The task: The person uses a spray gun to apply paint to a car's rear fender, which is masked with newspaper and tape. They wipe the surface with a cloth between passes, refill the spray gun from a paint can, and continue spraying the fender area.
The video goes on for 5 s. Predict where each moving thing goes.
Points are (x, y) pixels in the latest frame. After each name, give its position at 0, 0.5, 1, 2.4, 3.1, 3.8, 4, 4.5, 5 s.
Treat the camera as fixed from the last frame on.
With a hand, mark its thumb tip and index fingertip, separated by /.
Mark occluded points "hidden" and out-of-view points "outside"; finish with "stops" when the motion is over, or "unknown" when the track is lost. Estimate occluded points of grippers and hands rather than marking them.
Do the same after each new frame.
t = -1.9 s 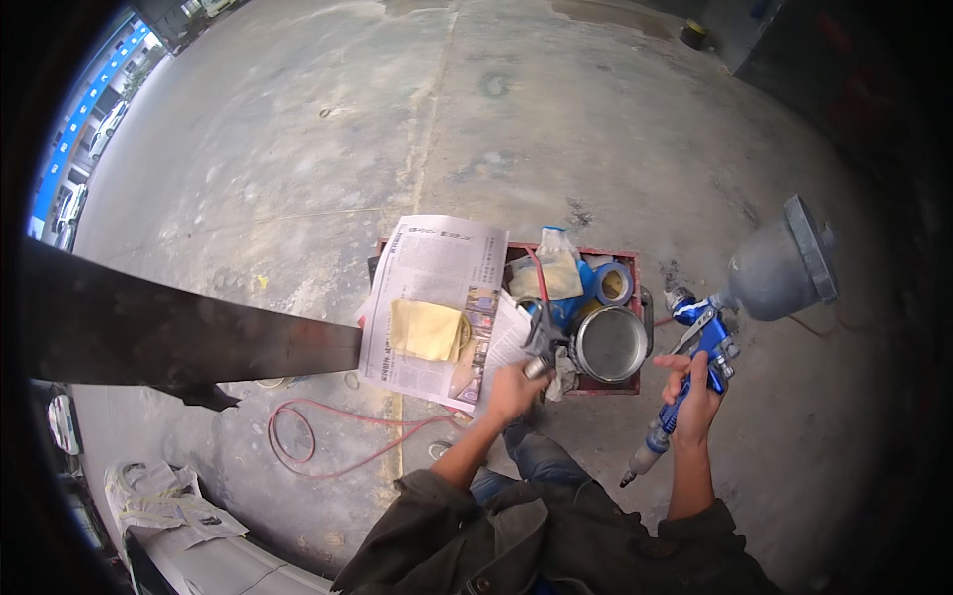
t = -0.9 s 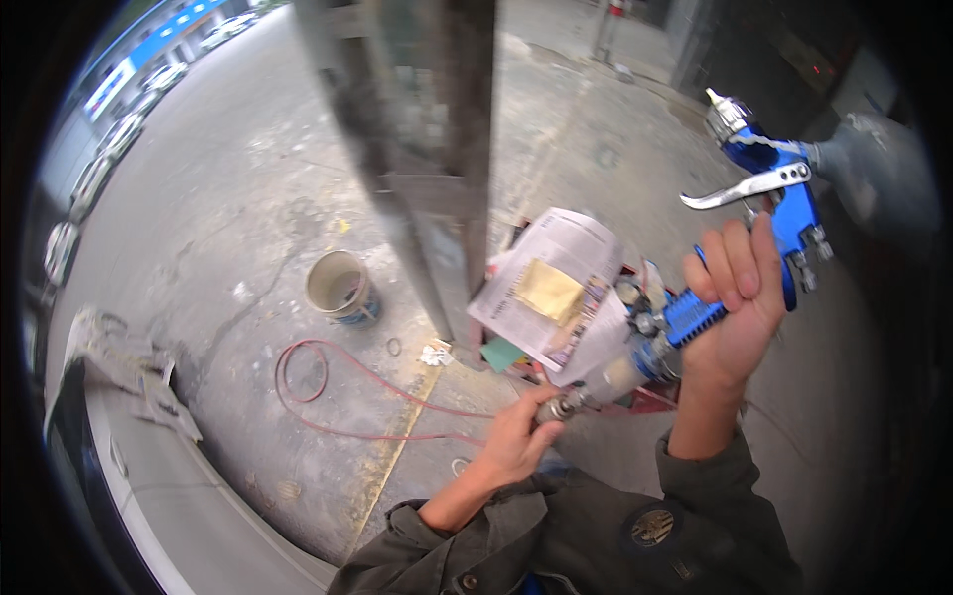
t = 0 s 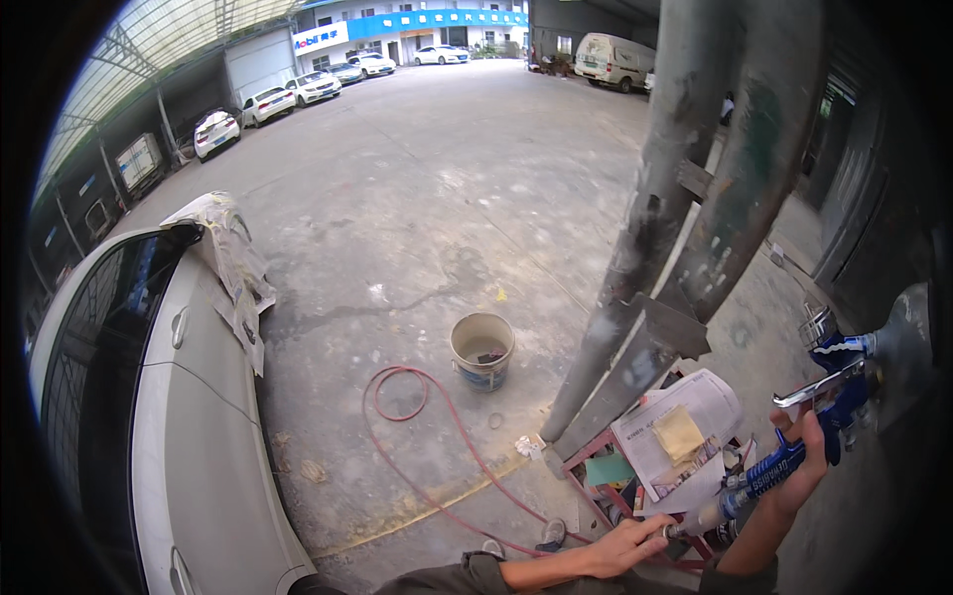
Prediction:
blue spray gun with gray cup: (849, 372) (831, 438) (801, 493) (446, 224) (367, 186) (318, 146) (306, 148) (296, 186) (290, 213)
red air hose: (444, 512) (530, 455) (542, 441) (338, 445) (312, 282) (284, 201) (282, 201) (291, 255) (287, 254)
folded yellow cloth: (677, 433) (677, 433) (658, 450) (359, 508) (305, 336) (273, 209) (271, 200) (279, 184) (287, 221)
left hand: (662, 538)/(672, 521) (633, 398)/(634, 396) (653, 450)/(634, 461) (362, 481)/(378, 510) (296, 324)/(301, 342) (265, 208)/(267, 215) (263, 198)/(268, 203) (274, 185)/(274, 187) (281, 219)/(280, 221)
right hand: (820, 413)/(825, 383) (810, 454)/(805, 427) (781, 504)/(776, 488) (434, 242)/(433, 231) (365, 189)/(363, 194) (313, 151)/(315, 151) (302, 152)/(304, 153) (282, 167)/(282, 168) (288, 217)/(289, 217)

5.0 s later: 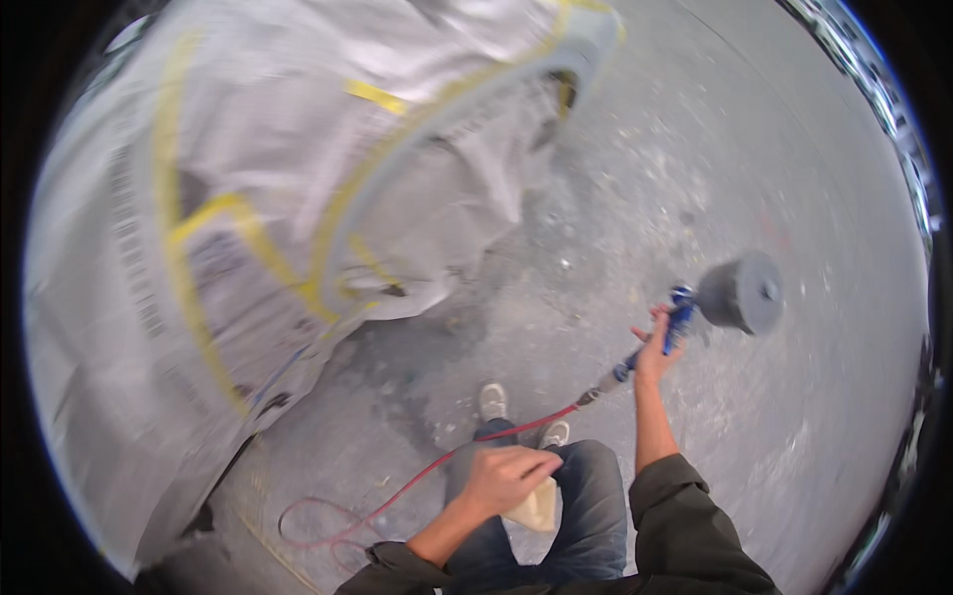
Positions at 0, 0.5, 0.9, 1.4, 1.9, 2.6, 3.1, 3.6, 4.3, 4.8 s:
blue spray gun with gray cup: (682, 309) (613, 289) (614, 287) (613, 290) (609, 289) (619, 282) (614, 288) (614, 288) (614, 291) (601, 289)
red air hose: (476, 440) (532, 406) (541, 407) (551, 411) (548, 412) (536, 395) (534, 397) (534, 394) (534, 400) (533, 408)
folded yellow cloth: (538, 506) (561, 378) (567, 345) (570, 350) (570, 352) hidden hidden hidden hidden (516, 342)
left hand: (555, 464)/(550, 460) (571, 355)/(571, 355) (589, 334)/(587, 343) (592, 341)/(593, 343) (587, 337)/(589, 343) (431, 447)/(432, 451) (492, 412)/(494, 418) (482, 401)/(483, 408) (383, 443)/(386, 450) (539, 323)/(538, 320)
right hand: (663, 314)/(666, 306) (600, 295)/(600, 294) (603, 294)/(599, 294) (603, 297)/(599, 297) (599, 297)/(596, 297) (609, 286)/(605, 285) (604, 293)/(600, 289) (604, 291)/(601, 287) (603, 295)/(600, 293) (591, 296)/(587, 294)

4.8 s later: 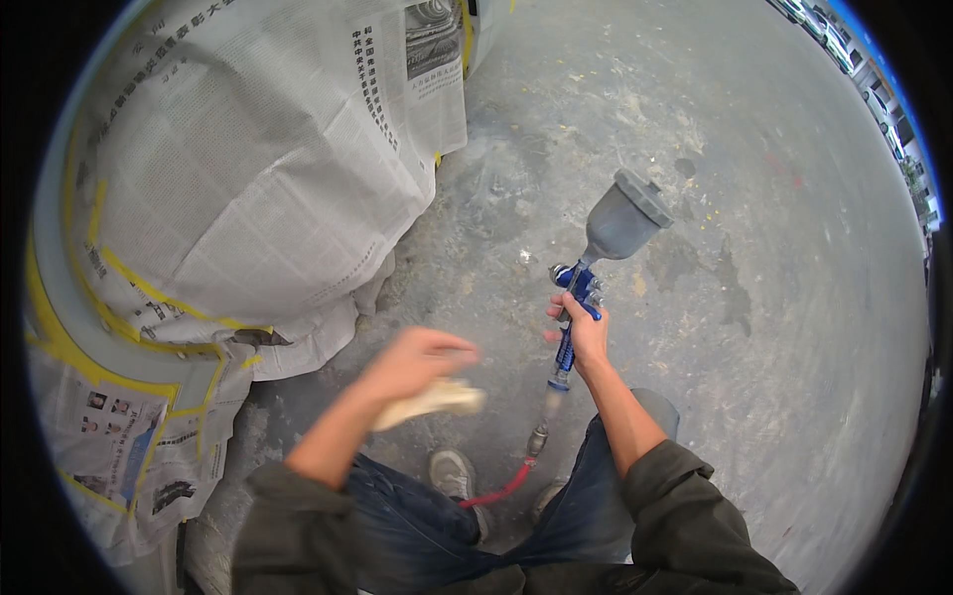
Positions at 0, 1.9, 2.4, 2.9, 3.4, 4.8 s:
blue spray gun with gray cup: (581, 280) (602, 294) (585, 296) (584, 289) (592, 296) (566, 296)
red air hose: (500, 495) (509, 493) (511, 498) (538, 476) (507, 500) (516, 491)
folded yellow cloth: (438, 400) (532, 379) (545, 362) (550, 348) (560, 350) (550, 433)
left hand: (472, 360)/(474, 353) (557, 334)/(552, 343) (564, 316)/(569, 308) (595, 311)/(605, 303) (598, 314)/(599, 305) (567, 394)/(562, 382)
right hand: (565, 295)/(559, 293) (581, 311)/(582, 312) (568, 315)/(562, 314) (557, 323)/(551, 323) (565, 327)/(561, 325) (550, 314)/(552, 313)

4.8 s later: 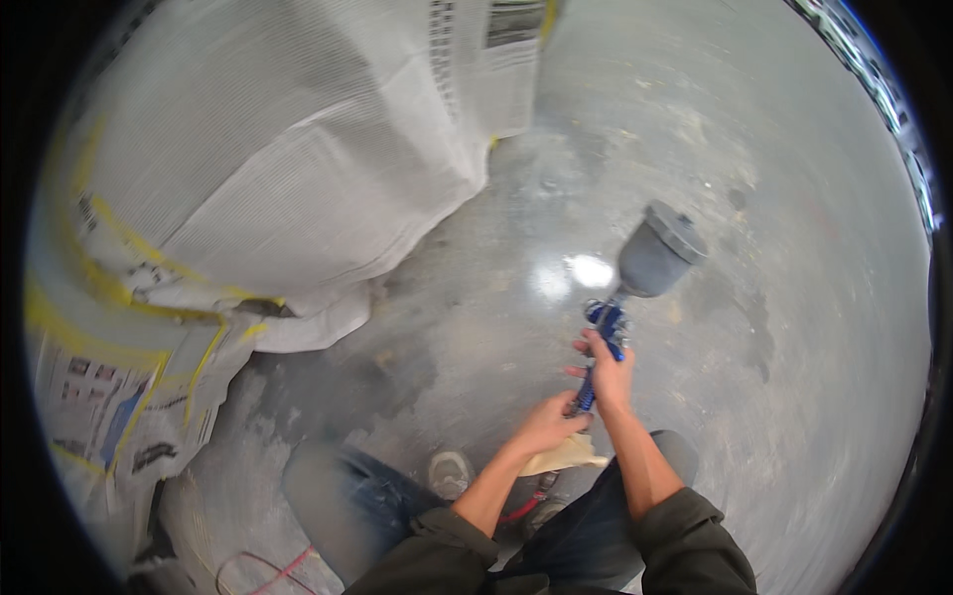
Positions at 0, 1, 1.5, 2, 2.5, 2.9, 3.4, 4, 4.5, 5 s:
blue spray gun with gray cup: (612, 318) (643, 297) (632, 284) (617, 284) (644, 306) (604, 285) (598, 273) stops
red air hose: (521, 510) (305, 574) (308, 576) (308, 580) (513, 512) (232, 550) (228, 534) (493, 483) stops
folded yellow cloth: (566, 455) (598, 441) (588, 440) (579, 438) (575, 463) (499, 529) (499, 509) (548, 424) stops
left hand: (592, 420)/(587, 405) (605, 401)/(592, 375) (602, 398)/(588, 369) (592, 396)/(578, 369) (601, 420)/(588, 395) (549, 477)/(539, 445) (539, 449)/(526, 422) (569, 379)/(557, 355) (569, 384)/(562, 362) (572, 385)/(562, 365)
right hand: (593, 335)/(593, 333) (667, 315)/(667, 331) (659, 309)/(663, 327) (646, 306)/(646, 324) (628, 322)/(619, 308) (590, 298)/(584, 298) (579, 283)/(578, 281) (600, 301)/(610, 303) (615, 285)/(624, 300) (620, 295)/(628, 313)

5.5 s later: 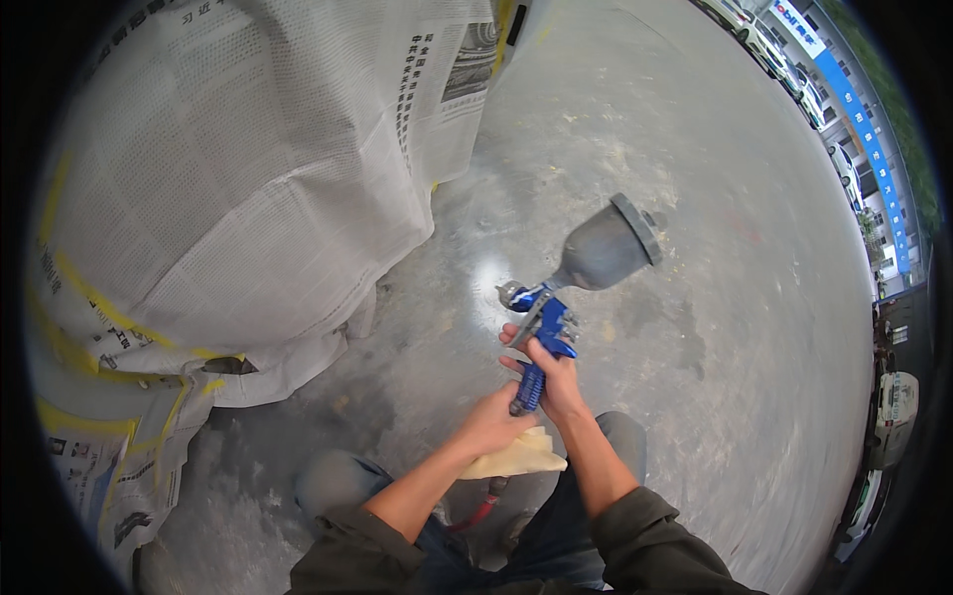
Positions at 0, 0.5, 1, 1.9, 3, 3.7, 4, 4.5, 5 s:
blue spray gun with gray cup: (549, 309) (524, 304) (510, 311) (704, 284) (626, 269) (622, 354) (586, 371) (732, 325) (664, 446)
red air hose: (479, 516) hidden hidden hidden hidden (543, 585) (538, 586) outside outside
folded yellow cloth: (520, 457) (534, 474) (527, 477) (609, 537) (572, 502) (596, 586) outside (346, 489) (221, 462)
left hand: (537, 418)/(523, 403) (554, 418)/(532, 414) (555, 418)/(533, 419) (631, 474)/(641, 439) (580, 460)/(574, 408) (670, 493)/(733, 434) (654, 519)/(711, 469) (292, 470)/(314, 453) (216, 494)/(197, 447)
right hand: (536, 343)/(528, 321) (507, 319)/(503, 318) (493, 333)/(492, 331) (743, 349)/(706, 305) (687, 379)/(652, 280) (567, 446)/(560, 392) (551, 452)/(540, 399) (672, 442)/(606, 362) (615, 538)/(557, 473)

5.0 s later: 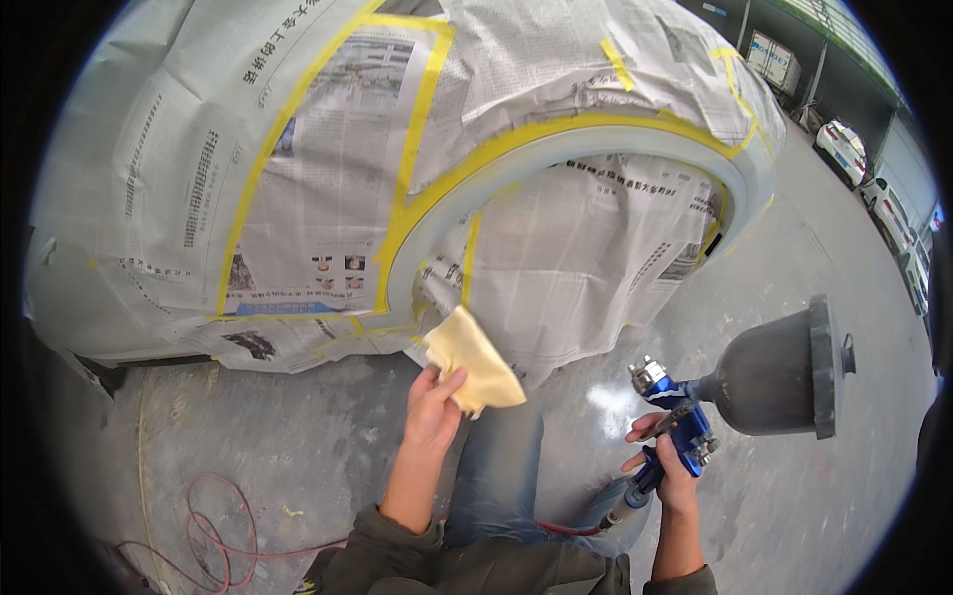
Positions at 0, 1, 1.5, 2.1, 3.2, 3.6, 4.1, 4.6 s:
blue spray gun with gray cup: (688, 414) (681, 416) (671, 427) (651, 401) (674, 438) (672, 441) stops
red air hose: (566, 530) (298, 518) (327, 485) hidden (280, 519) (274, 521) (282, 522) (311, 518)
folded yellow cloth: (474, 361) (427, 341) (433, 319) hidden (389, 343) (378, 346) (362, 371) (447, 327)
left hand: (460, 370)/(456, 347) (434, 346)/(431, 324) (442, 315)/(428, 315) (419, 316)/(415, 307) (386, 311)/(376, 325) (380, 318)/(365, 334) (353, 360)/(356, 360) (432, 327)/(431, 323)
right hand: (661, 440)/(647, 423) (652, 437)/(648, 423) (623, 450)/(618, 438) (613, 441)/(606, 419) (643, 455)/(633, 442) (641, 462)/(633, 439) (641, 463)/(641, 434) (638, 466)/(631, 451)

